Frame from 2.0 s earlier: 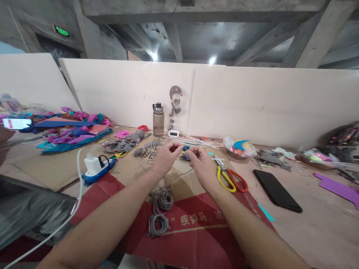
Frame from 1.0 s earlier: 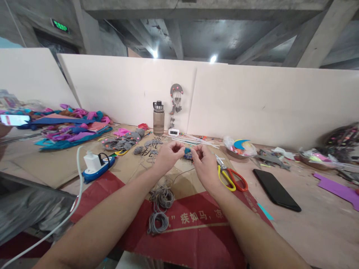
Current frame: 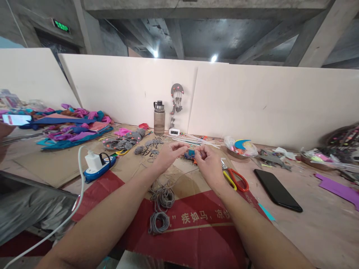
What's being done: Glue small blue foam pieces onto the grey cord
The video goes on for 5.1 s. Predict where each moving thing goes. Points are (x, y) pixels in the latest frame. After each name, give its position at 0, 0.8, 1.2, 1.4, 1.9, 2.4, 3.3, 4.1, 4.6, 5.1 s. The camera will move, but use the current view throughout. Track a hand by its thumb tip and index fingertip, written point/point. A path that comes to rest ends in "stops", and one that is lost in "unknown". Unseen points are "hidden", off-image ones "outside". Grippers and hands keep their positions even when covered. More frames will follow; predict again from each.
small blue foam piece: (191, 152) (190, 157) (189, 156) (187, 153) (188, 155) (188, 155) (174, 134) (173, 137) (174, 138) (176, 138)
blue hot glue gun: (191, 158) (191, 158) hidden hidden hidden hidden (196, 159) (197, 142) (194, 144) (193, 145)
grey cord: (179, 176) (171, 179) (170, 180) (169, 179) (169, 179) (168, 180) (166, 162) (167, 161) stops
left hand: (188, 148)/(190, 148) (188, 155)/(190, 155) (187, 155)/(187, 156) (184, 152)/(184, 152) (187, 154)/(186, 154) (186, 153)/(187, 153) (172, 134)/(172, 136) (173, 135)/(171, 138) (174, 136)/(172, 138) (175, 137)/(174, 140)
right hand: (196, 152)/(195, 153) (193, 155)/(191, 155) (192, 155)/(190, 154) (192, 153)/(191, 153) (192, 153)/(189, 154) (192, 154)/(190, 152) (199, 165)/(202, 163) (196, 151)/(195, 149) (193, 154)/(192, 150) (192, 154)/(191, 150)

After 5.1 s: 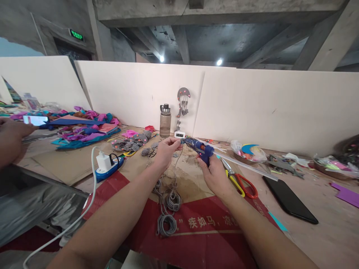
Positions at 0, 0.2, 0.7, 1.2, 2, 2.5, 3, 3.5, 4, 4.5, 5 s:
small blue foam piece: (183, 141) (183, 141) (183, 141) (183, 141) (183, 142) (183, 141) (182, 141) (189, 148) (194, 154) (196, 156) (197, 156)
blue hot glue gun: (201, 149) (200, 149) (201, 149) (200, 149) (201, 150) (202, 149) (208, 146) (205, 160) hidden hidden hidden
grey cord: (176, 166) (175, 165) (175, 165) (174, 166) (174, 166) (174, 165) (174, 165) (175, 176) (179, 181) (182, 182) (186, 182)
left hand: (182, 140)/(180, 142) (183, 140)/(181, 143) (182, 140)/(181, 144) (183, 140)/(181, 143) (183, 141)/(181, 144) (182, 140)/(181, 144) (182, 139)/(180, 143) (188, 149)/(188, 149) (192, 155)/(193, 154) (195, 155)/(194, 156) (196, 156)/(195, 157)
right hand: (199, 158)/(198, 153) (199, 158)/(198, 155) (199, 158)/(198, 155) (199, 158)/(198, 154) (199, 158)/(198, 154) (200, 158)/(199, 152) (205, 154)/(204, 154) (205, 154)/(212, 155) (196, 155)/(199, 155) stops

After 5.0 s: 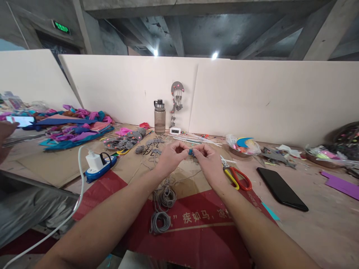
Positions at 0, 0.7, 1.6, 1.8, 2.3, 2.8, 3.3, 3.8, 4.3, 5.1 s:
small blue foam piece: (191, 152) (193, 154) (190, 155) (191, 155) (180, 147) (162, 136) (147, 132) (162, 135) (175, 140) (174, 139)
blue hot glue gun: hidden hidden hidden hidden (206, 157) (206, 157) (206, 157) (201, 157) (199, 152) (194, 144)
grey cord: (181, 178) (171, 176) (171, 179) (171, 179) (170, 173) (162, 168) (160, 164) (160, 163) (162, 170) (163, 168)
left hand: (190, 152)/(189, 152) (193, 153)/(195, 152) (189, 154)/(190, 156) (192, 153)/(192, 155) (180, 144)/(179, 146) (163, 134)/(160, 136) (147, 132)/(146, 133) (161, 132)/(160, 134) (174, 137)/(173, 140) (174, 137)/(173, 140)
right hand: (194, 150)/(193, 151) (195, 152)/(194, 154) (193, 153)/(192, 155) (195, 154)/(193, 156) (192, 155)/(189, 155) (184, 163)/(180, 166) (179, 182)/(172, 188) (204, 156)/(204, 159) unknown

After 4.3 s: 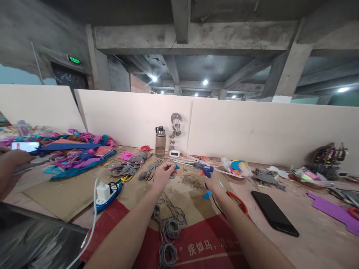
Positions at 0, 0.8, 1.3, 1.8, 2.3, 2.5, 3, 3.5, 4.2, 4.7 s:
blue hot glue gun: (198, 178) (194, 172) (192, 173) (192, 173) (192, 173) (192, 173) (192, 173) (192, 173) (192, 173) (198, 169)

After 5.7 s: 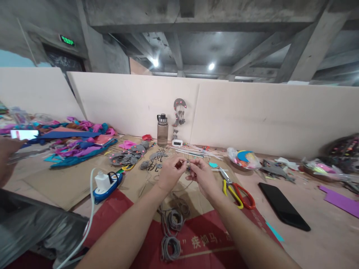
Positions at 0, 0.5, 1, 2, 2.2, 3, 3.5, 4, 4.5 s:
small blue foam piece: (188, 166) (190, 165) (192, 167) (190, 167) (190, 167) (192, 168) (191, 169) (189, 166) (184, 159)
grey cord: (177, 195) (185, 187) (187, 187) (185, 188) (186, 188) (186, 188) (185, 188) (184, 187) (180, 183)
left hand: (185, 164)/(188, 163) (190, 163)/(190, 161) (193, 168)/(193, 166) (190, 164)/(189, 166) (191, 165)/(189, 167) (194, 166)/(191, 166) (193, 168)/(193, 170) (190, 164)/(188, 166) (183, 157)/(182, 159)
right hand: (189, 163)/(191, 163) (194, 164)/(193, 166) (195, 165)/(195, 167) (193, 166)/(193, 171) (192, 166)/(193, 172) (194, 166)/(193, 169) (194, 168)/(193, 170) (191, 167)/(192, 166) (189, 170)/(187, 173)

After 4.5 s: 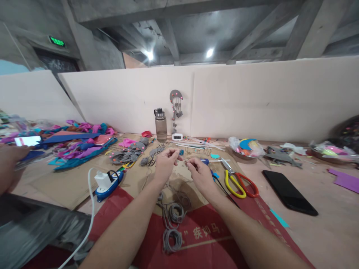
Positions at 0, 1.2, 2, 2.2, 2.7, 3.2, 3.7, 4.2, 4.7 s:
small blue foam piece: (182, 152) (189, 157) (192, 158) (191, 157) (173, 147) (177, 150) (173, 146) stops
blue hot glue gun: (204, 162) (204, 162) (204, 162) (204, 162) (204, 162) (201, 156) (198, 149) (193, 152) (191, 153)
grey cord: (179, 176) (181, 175) (187, 178) (187, 177) (178, 173) (184, 176) (178, 173) stops
left hand: (181, 151)/(180, 152) (187, 155)/(187, 157) (193, 160)/(191, 159) (191, 159)/(190, 159) (173, 147)/(171, 148) (178, 148)/(176, 149) (173, 146)/(172, 147) stops
right hand: (188, 163)/(187, 167) (193, 157)/(192, 154) (195, 155)/(195, 161) (194, 156)/(194, 160) (197, 158)/(196, 164) unknown

